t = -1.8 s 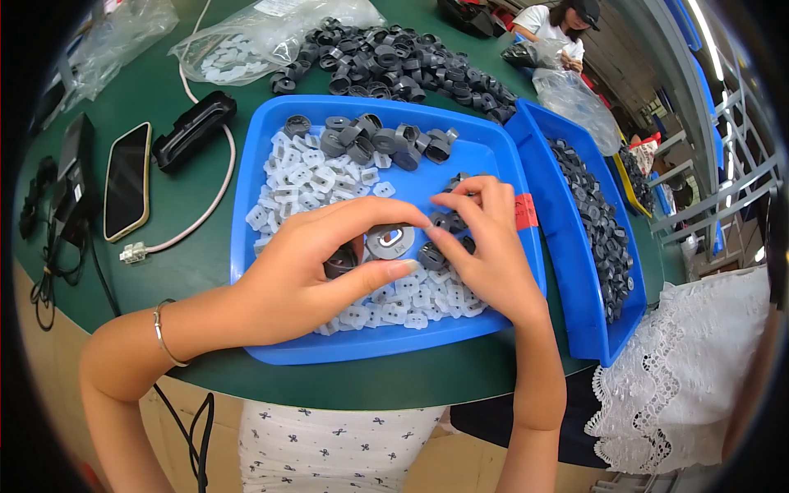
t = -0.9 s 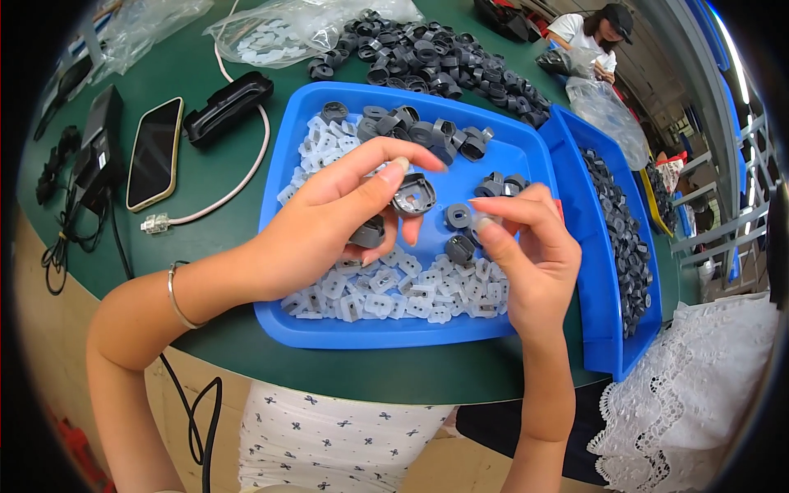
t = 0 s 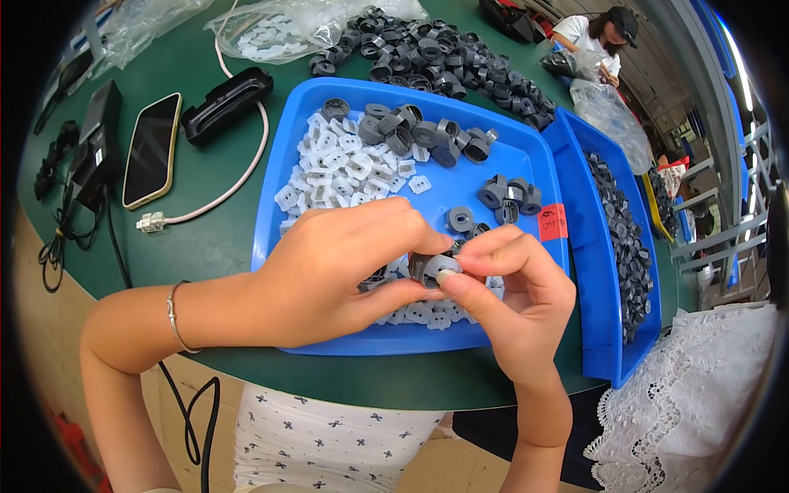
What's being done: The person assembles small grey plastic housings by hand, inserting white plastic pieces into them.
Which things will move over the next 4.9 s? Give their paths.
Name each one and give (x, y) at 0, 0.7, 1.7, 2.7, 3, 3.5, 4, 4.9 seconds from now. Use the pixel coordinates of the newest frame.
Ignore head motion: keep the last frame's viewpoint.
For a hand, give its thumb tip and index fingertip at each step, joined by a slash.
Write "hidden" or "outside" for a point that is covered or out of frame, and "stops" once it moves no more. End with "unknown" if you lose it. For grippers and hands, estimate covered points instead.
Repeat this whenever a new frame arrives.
grey plastic housing: (432, 270) (443, 303) (448, 264) (460, 298) (451, 280) (606, 185) hidden hidden
white plastic insert: (443, 269) hidden (454, 265) (462, 298) (451, 278) hidden hidden hidden
grey plastic housing: (372, 279) (382, 253) (385, 273) (387, 286) (380, 266) (384, 207) (401, 200) (434, 194)
left hand: (416, 295)/(430, 249) (413, 290)/(471, 282) (430, 293)/(466, 245) (435, 318)/(460, 276) (430, 308)/(462, 258) (420, 232)/(437, 177) (421, 209)/(434, 204) (433, 235)/(436, 173)
right hand: (445, 278)/(463, 267) (455, 299)/(455, 256) (479, 268)/(468, 217) (488, 304)/(450, 253) (470, 283)/(445, 236) (614, 187)/(616, 180) (589, 190)/(586, 182) (457, 267)/(464, 238)

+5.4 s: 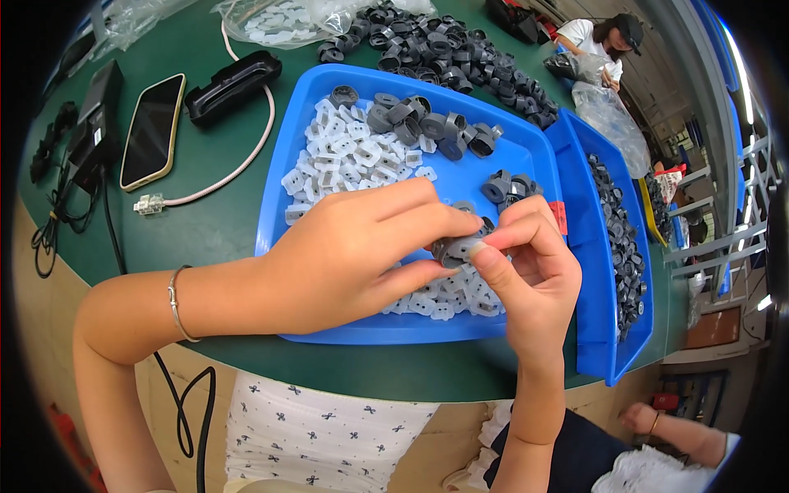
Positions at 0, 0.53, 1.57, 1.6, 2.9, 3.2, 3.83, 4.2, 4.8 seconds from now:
grey plastic housing: (454, 250) (452, 250) (405, 292) (401, 293) (411, 284) (424, 270) (437, 287) (436, 280) (444, 287)
white plastic insert: (465, 248) (458, 251) hidden hidden (411, 284) (424, 270) (435, 288) (439, 280) hidden
left hand: (428, 273)/(472, 222) (423, 272)/(469, 231) (388, 305)/(418, 273) (386, 308)/(415, 277) (383, 297)/(427, 263) (412, 294)/(440, 251) (421, 313)/(432, 268) (419, 307)/(425, 260) (424, 308)/(438, 294)
right hand: (468, 255)/(486, 246) (451, 251)/(467, 244) (408, 295)/(405, 262) (406, 299)/(404, 268) (427, 296)/(427, 270) (435, 288)/(443, 234) (442, 294)/(456, 260) (433, 295)/(450, 246) (453, 318)/(455, 247)

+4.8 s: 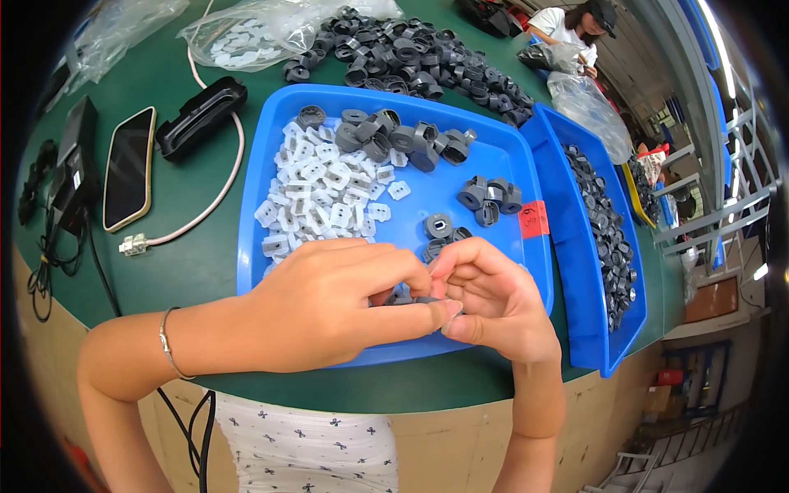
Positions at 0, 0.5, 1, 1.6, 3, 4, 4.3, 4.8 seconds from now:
grey plastic housing: (432, 304) (555, 204) hidden hidden hidden hidden hidden hidden
handful of grey plastic housings: (473, 216) (473, 216) (473, 216) (472, 192) (365, 185) (377, 213) (369, 215) (353, 218)
left hand: (415, 325)/(427, 311) (413, 311)/(469, 229) (400, 255)/(438, 200) (345, 152)/(370, 145) (336, 118)/(399, 167) (343, 119)/(415, 176) (365, 143)/(417, 182) (363, 131)/(401, 176)
right hand: (443, 334)/(439, 264) (562, 218)/(567, 176) (524, 213)/(516, 190) (444, 203)/(465, 164) (465, 213)/(461, 175) (391, 168)/(370, 123) (493, 175)/(482, 152) (425, 290)/(437, 267)

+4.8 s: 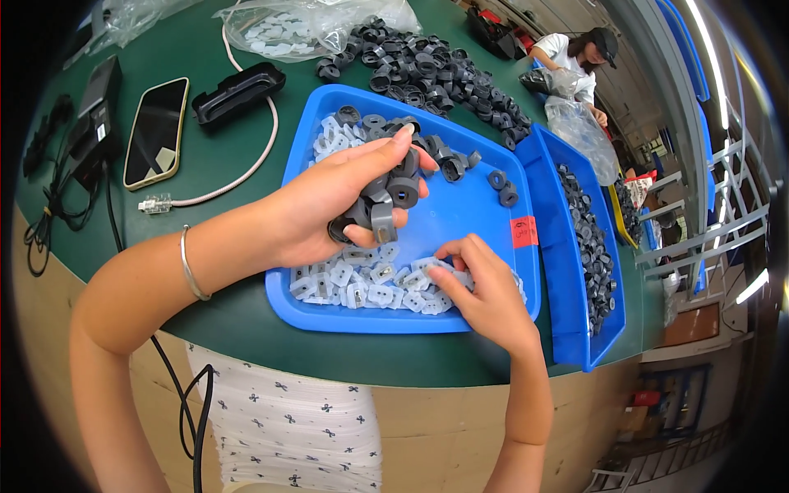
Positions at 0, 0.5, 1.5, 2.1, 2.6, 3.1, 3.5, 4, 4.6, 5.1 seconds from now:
handful of grey plastic housings: (380, 202) (387, 195) (419, 201) (419, 210) (410, 216) (410, 214) (414, 225) (423, 237) (419, 240) (423, 226)
handful of white plastic inserts: (441, 271) (491, 224) (479, 226) (488, 230) (482, 229) hidden hidden hidden hidden hidden
grey plastic housing: hidden (405, 169) (428, 194) (438, 223) (432, 225) (431, 221) (434, 232) (438, 248) (440, 265) (451, 265)
white plastic insert: hidden hidden hidden hidden (466, 218) (460, 225) (452, 237) (444, 248) (442, 265) hidden
left hand: (406, 127)/(428, 170) (398, 133)/(434, 174) (438, 181)/(433, 195) (447, 249)/(444, 214) (430, 251)/(434, 213) (421, 246)/(425, 206) (424, 258)/(433, 217) (428, 269)/(440, 226) (418, 288)/(448, 244) (417, 279)/(461, 240)
right hand: (433, 275)/(443, 257) (501, 180)/(477, 183) (488, 195)/(456, 203) (482, 199)/(459, 222) (476, 214)/(463, 212) (465, 229)/(456, 209) (462, 241)/(471, 232) (452, 250)/(465, 237) (449, 263)/(450, 235) (452, 262)/(456, 230)

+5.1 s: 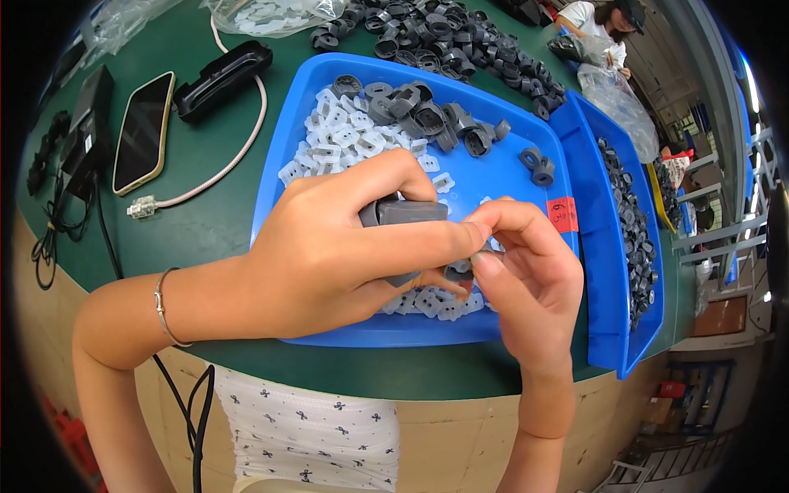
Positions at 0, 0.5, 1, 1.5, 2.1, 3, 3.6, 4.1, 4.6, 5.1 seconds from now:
handful of grey plastic housings: (402, 227) (419, 248) (437, 253) (407, 230) (392, 206) (373, 199) (388, 227) (382, 232) (383, 244) (379, 245)
grey plastic housing: (466, 265) (486, 282) (475, 265) (465, 248) (647, 174) hidden hidden hidden hidden hidden
grey plastic housing: hidden hidden hidden hidden hidden (437, 189) (461, 235) (462, 245) (474, 249) (463, 249)
white plastic insert: hidden hidden hidden hidden hidden (516, 192) (504, 232) (502, 243) (495, 249) (467, 248)
left hand: (425, 280)/(478, 234) (448, 281)/(472, 268) (421, 293)/(476, 279) (430, 275)/(472, 228) (418, 219)/(483, 166) (432, 235)/(442, 166) (445, 277)/(470, 215) (445, 279)/(472, 217) (453, 260)/(474, 237) (454, 237)/(454, 252)
right hand: (467, 262)/(472, 219) (464, 284)/(464, 257) (459, 280)/(462, 267) (480, 262)/(477, 206) (645, 193)/(636, 165) (502, 210)/(515, 196) (498, 251)/(521, 238) (495, 253)/(524, 238) (463, 279)/(489, 270) (454, 272)/(480, 244)

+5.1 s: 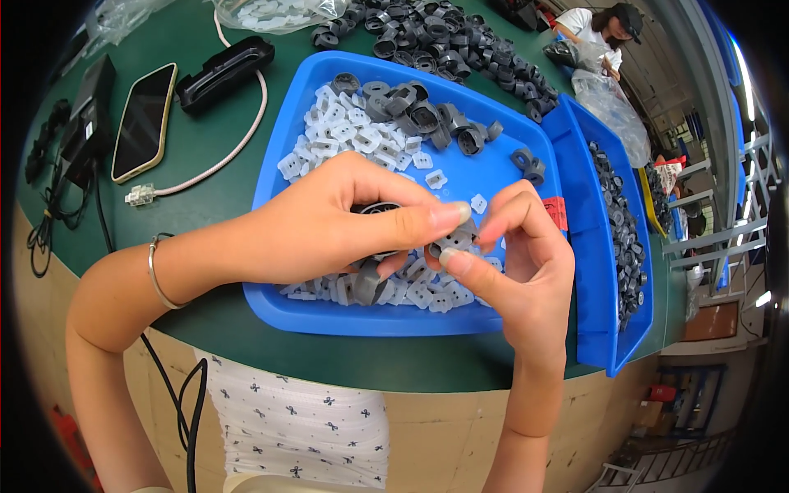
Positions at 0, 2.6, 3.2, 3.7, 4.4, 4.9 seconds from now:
handful of grey plastic housings: (374, 234) (389, 260) (390, 265) (363, 206) (370, 161) (391, 214)
grey plastic housing: (454, 240) (442, 273) (466, 242) hidden hidden hidden
grey plastic housing: (366, 283) hidden hidden (387, 238) (434, 205) (435, 217)
left hand: (445, 227)/(445, 244) (405, 280)/(460, 250) (421, 267)/(460, 228) (410, 165)/(434, 177) (421, 196)/(430, 173) (425, 242)/(435, 200)
right hand: (445, 263)/(470, 236) (460, 267)/(456, 225) (465, 247)/(455, 203) (611, 189)/(596, 156) (424, 235)/(445, 218) (481, 234)/(443, 223)

